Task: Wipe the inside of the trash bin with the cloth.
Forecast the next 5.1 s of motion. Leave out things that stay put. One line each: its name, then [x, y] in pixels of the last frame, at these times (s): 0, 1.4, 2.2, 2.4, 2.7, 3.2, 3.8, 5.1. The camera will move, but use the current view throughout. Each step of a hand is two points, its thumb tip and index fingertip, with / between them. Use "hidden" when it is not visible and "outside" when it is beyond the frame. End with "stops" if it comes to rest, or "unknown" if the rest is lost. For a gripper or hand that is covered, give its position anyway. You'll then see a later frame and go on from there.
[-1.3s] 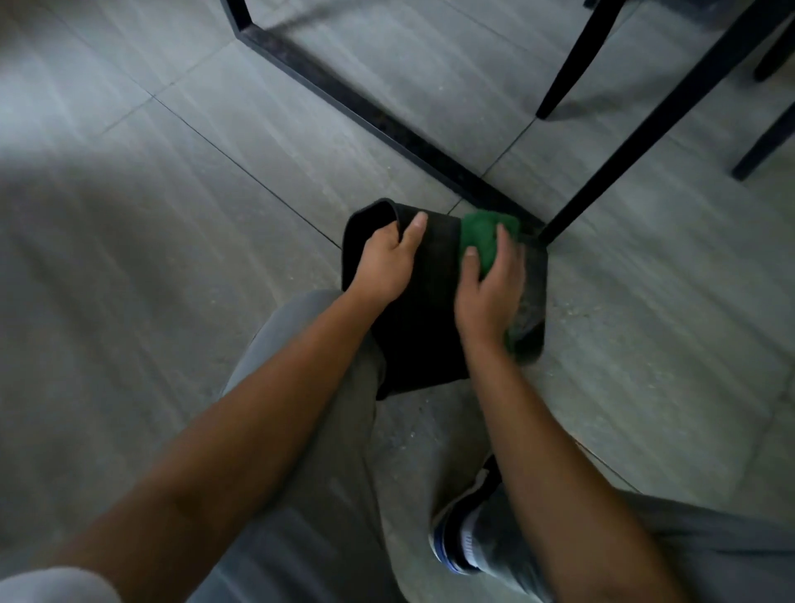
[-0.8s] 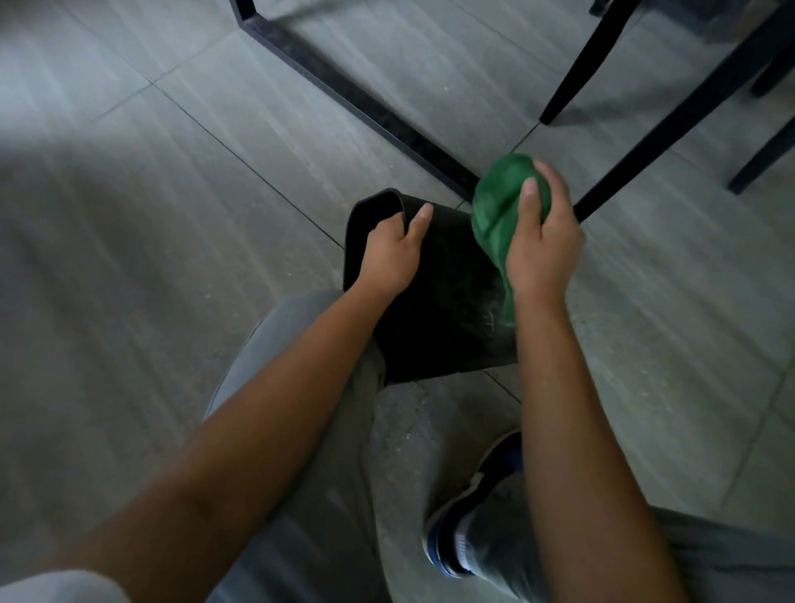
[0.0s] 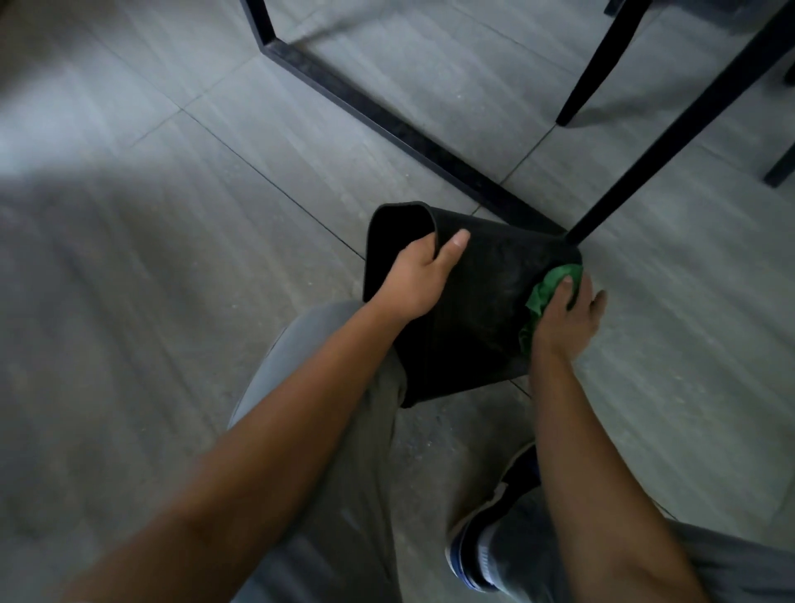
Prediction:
black trash bin: [470, 301] [453, 297] [445, 298] [447, 300] [445, 298] [454, 284] [453, 291] [459, 253]
green cloth: [549, 295] [465, 264] [516, 316] [452, 296] [477, 316] [440, 327] [559, 338] [568, 305]
left hand: [461, 232]/[470, 244] [408, 207]/[430, 240] [391, 213]/[405, 242] [397, 212]/[416, 245] [401, 207]/[417, 236] [393, 209]/[402, 233] [394, 208]/[409, 239] [444, 250]/[431, 214]
right hand: [569, 280]/[586, 275] [449, 269]/[455, 252] [522, 310]/[526, 315] [457, 275]/[467, 280] [472, 264]/[460, 279] [432, 286]/[432, 296] [581, 305]/[582, 316] [595, 269]/[582, 282]

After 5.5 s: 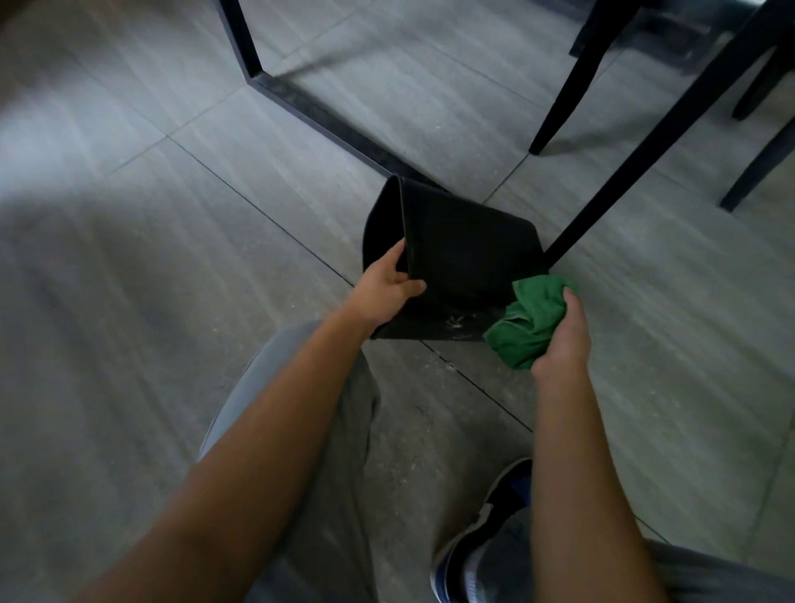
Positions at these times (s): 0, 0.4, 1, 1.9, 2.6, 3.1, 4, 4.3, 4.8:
black trash bin: [453, 261] [445, 265] [462, 274] [465, 302] [471, 305] [450, 307] [449, 295] [451, 300] [459, 297]
green cloth: [528, 321] [571, 298] [611, 277] [549, 312] [467, 281] [490, 277] [524, 295] [487, 265] [451, 262]
left hand: [424, 285]/[410, 237] [415, 247]/[407, 215] [409, 244]/[405, 219] [430, 249]/[445, 262] [417, 238]/[436, 268] [406, 234]/[421, 276] [410, 232]/[426, 259] [406, 232]/[427, 253] [404, 231]/[428, 253]
right hand: [560, 284]/[541, 295] [615, 272]/[591, 277] [663, 258]/[637, 253] [549, 284]/[566, 274] [436, 274]/[450, 246] [476, 263]/[487, 246] [556, 284]/[581, 267] [461, 264]/[487, 239] [441, 273]/[457, 247]

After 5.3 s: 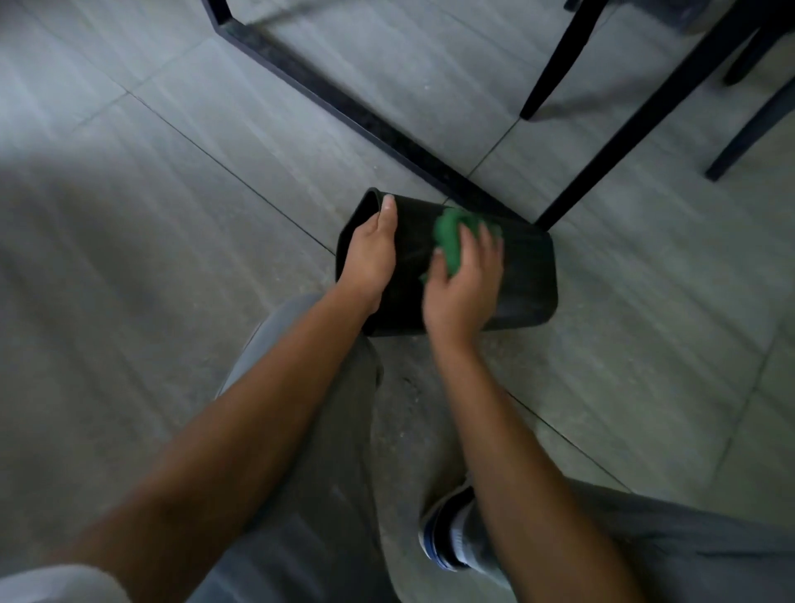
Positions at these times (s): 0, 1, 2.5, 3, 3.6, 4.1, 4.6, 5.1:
black trash bin: [445, 267] [454, 276] [446, 283] [444, 282] [439, 289] [433, 282] [434, 284] [434, 270]
green cloth: [457, 236] [443, 235] [548, 258] [439, 229] [531, 240] [450, 228] [500, 238] [484, 232]
left hand: [390, 198]/[415, 223] [400, 206]/[423, 245] [404, 221]/[422, 241] [416, 226]/[432, 255] [420, 240]/[436, 260] [419, 230]/[433, 254] [413, 232]/[433, 250] [416, 221]/[436, 237]
right hand: [444, 255]/[466, 231] [427, 252]/[445, 223] [534, 260]/[564, 262] [443, 239]/[465, 223] [522, 247]/[543, 245] [447, 231]/[458, 226] [497, 240]/[509, 233] [478, 241]/[495, 229]

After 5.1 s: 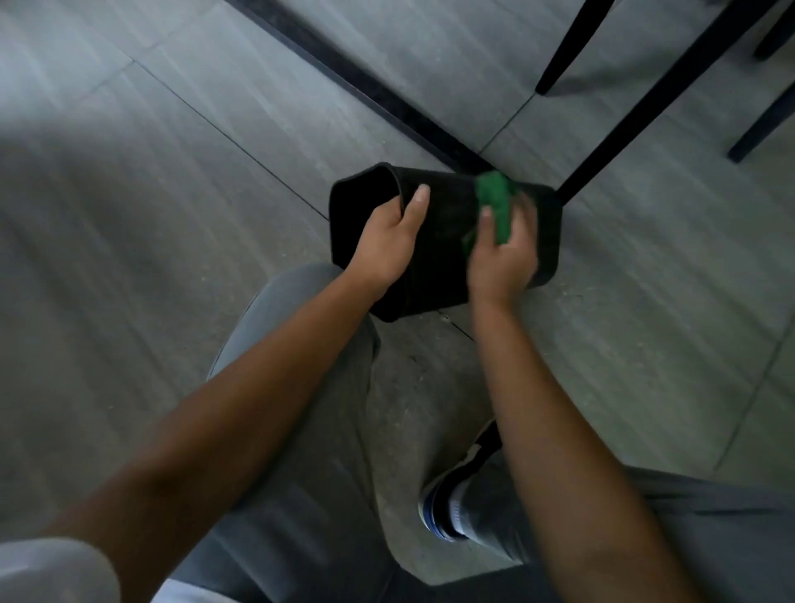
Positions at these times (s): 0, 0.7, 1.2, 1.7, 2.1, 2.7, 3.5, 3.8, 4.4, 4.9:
black trash bin: [442, 241] [454, 255] [451, 256] [460, 262] [460, 263] [459, 257] [457, 251] [455, 243] [446, 239] [444, 236]
green cloth: [494, 205] [567, 238] [543, 241] [556, 222] [543, 246] [450, 230] [473, 247] [450, 255] [470, 231] [497, 205]
left hand: [425, 189]/[445, 207] [422, 192]/[439, 213] [422, 192]/[439, 217] [423, 193]/[437, 224] [428, 193]/[445, 222] [396, 180]/[415, 212] [401, 172]/[421, 200] [387, 163]/[412, 199] [407, 181]/[412, 188] [425, 146]/[459, 182]
right hand: [488, 214]/[506, 203] [605, 239]/[628, 225] [552, 215]/[577, 218] [530, 230]/[558, 216] [550, 220]/[559, 205] [441, 235]/[454, 216] [470, 228]/[491, 216] [431, 219]/[428, 210] [466, 229]/[495, 220] [480, 133]/[492, 151]

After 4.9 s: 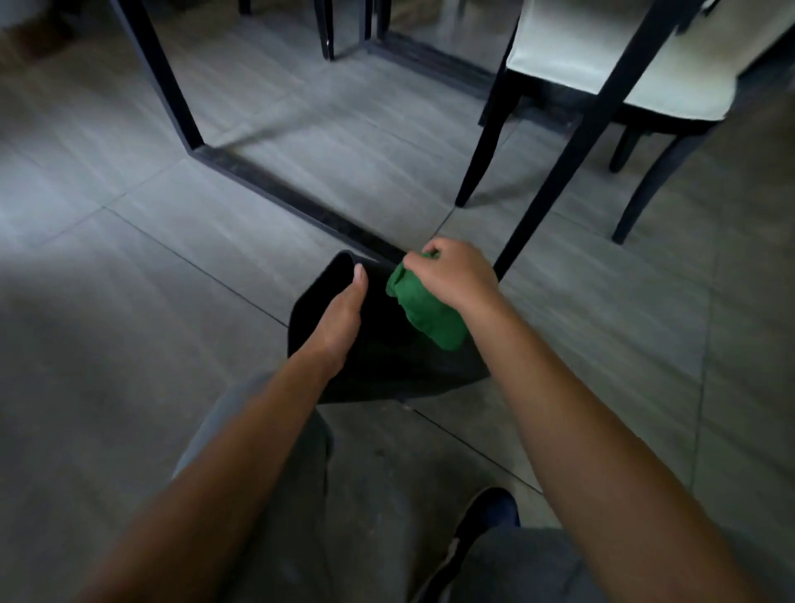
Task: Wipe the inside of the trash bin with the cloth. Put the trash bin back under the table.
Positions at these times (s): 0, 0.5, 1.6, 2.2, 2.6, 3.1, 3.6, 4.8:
black trash bin: [385, 336] [395, 335] [414, 307] [418, 317] [415, 324] stops
green cloth: [427, 305] [445, 316] [526, 310] [519, 337] [521, 267] [504, 298] [501, 228] [690, 30]
left hand: [362, 266]/[395, 289] [377, 247]/[424, 280] [337, 291]/[340, 299] [350, 280]/[354, 301] [375, 248]/[372, 231] [502, 239]/[509, 247] [459, 165]/[499, 175] [677, 15]/[635, 50]
right hand: [404, 253]/[417, 264] [396, 267]/[420, 249] [497, 279]/[499, 262] [497, 300]/[506, 280] [503, 214]/[501, 210] [493, 283]/[495, 197] [513, 196]/[501, 200] outside

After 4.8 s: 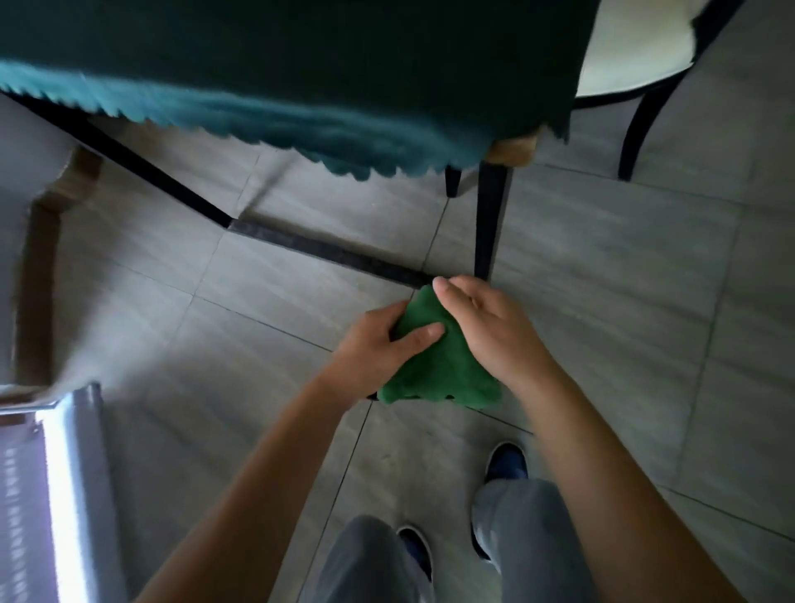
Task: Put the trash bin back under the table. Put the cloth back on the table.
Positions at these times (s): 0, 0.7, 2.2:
green cloth: [439, 354] outside outside
left hand: [441, 326]/[436, 321] outside outside

